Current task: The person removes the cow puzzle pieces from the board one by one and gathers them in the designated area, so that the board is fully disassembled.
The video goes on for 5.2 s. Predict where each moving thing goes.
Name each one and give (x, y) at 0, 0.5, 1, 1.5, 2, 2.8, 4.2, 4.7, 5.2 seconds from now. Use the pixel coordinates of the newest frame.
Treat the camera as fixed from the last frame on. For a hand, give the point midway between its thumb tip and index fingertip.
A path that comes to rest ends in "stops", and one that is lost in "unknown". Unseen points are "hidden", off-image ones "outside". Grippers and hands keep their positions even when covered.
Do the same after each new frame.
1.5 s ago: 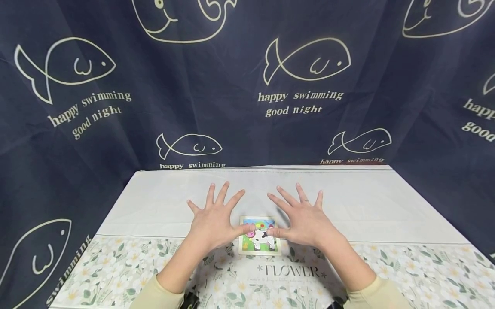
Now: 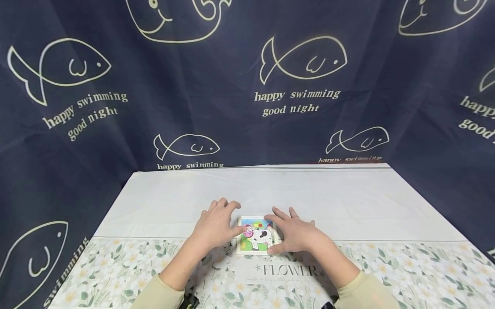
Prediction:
blue puzzle piece with red roof: (247, 223) (247, 223) (249, 223) (249, 223) (249, 221) (249, 222) (218, 227) (198, 229) (189, 230)
left hand: (247, 219) (243, 226) (249, 225) (248, 224) (249, 221) (251, 224) (219, 226) (200, 229) (190, 229)

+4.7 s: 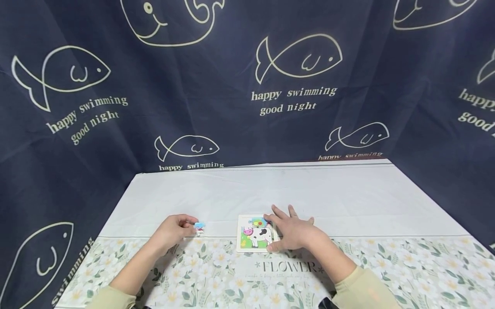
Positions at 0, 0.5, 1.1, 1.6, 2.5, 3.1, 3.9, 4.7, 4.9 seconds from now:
blue puzzle piece with red roof: (199, 227) (190, 229) stops
left hand: (201, 228) (191, 228) (189, 227) (206, 221) (255, 224) (256, 227) (256, 223) stops

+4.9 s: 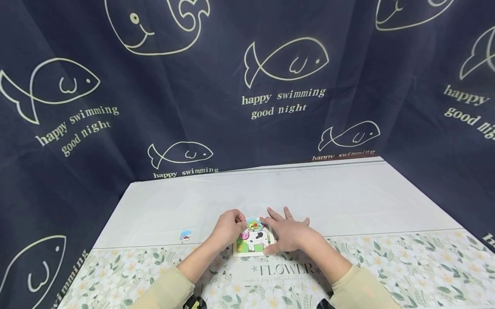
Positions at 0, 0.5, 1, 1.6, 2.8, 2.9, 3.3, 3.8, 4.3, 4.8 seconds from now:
sunflower puzzle piece: (254, 225) (250, 224) (230, 228) (211, 232) (205, 234) stops
left hand: (250, 226) (246, 224) (227, 227) (208, 232) (207, 232) (209, 232) (230, 230) (253, 227) (263, 227) (263, 226)

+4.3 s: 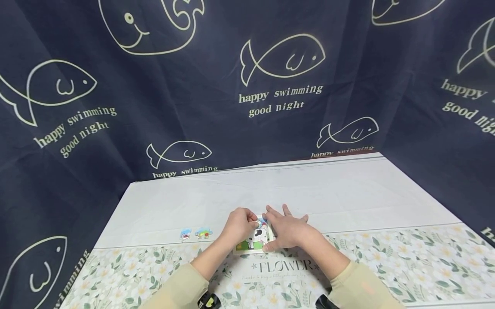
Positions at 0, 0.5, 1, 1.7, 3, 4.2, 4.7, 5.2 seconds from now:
blue windmill puzzle piece: (262, 222) (262, 222) (261, 221) (262, 221) (260, 222) (214, 232) (184, 241) (179, 249)
left hand: (262, 224) (262, 224) (260, 223) (260, 224) (264, 224) (215, 231) (186, 241) (181, 249)

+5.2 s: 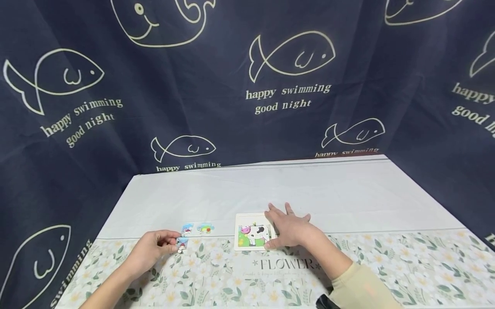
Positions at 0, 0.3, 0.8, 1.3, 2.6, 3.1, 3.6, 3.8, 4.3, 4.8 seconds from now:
pink cow face puzzle piece: (244, 230) (244, 230) (244, 230) (244, 230) (245, 231) (245, 230) (243, 227) (240, 227) (228, 229) (212, 236)
left hand: (184, 244) (183, 244) (194, 237) (226, 232) (246, 232) (246, 228) (243, 224) (240, 224) (228, 226) (212, 232)

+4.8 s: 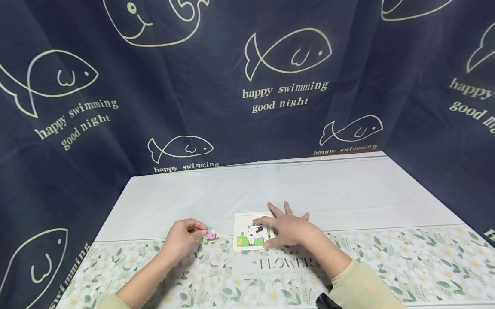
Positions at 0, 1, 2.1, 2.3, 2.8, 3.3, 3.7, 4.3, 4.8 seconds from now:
pink cow face puzzle piece: (210, 236) (197, 242) (202, 243) stops
left hand: (211, 232) (196, 239) (205, 233) (210, 229) (232, 227) (254, 227) (258, 229) (259, 228) (257, 224)

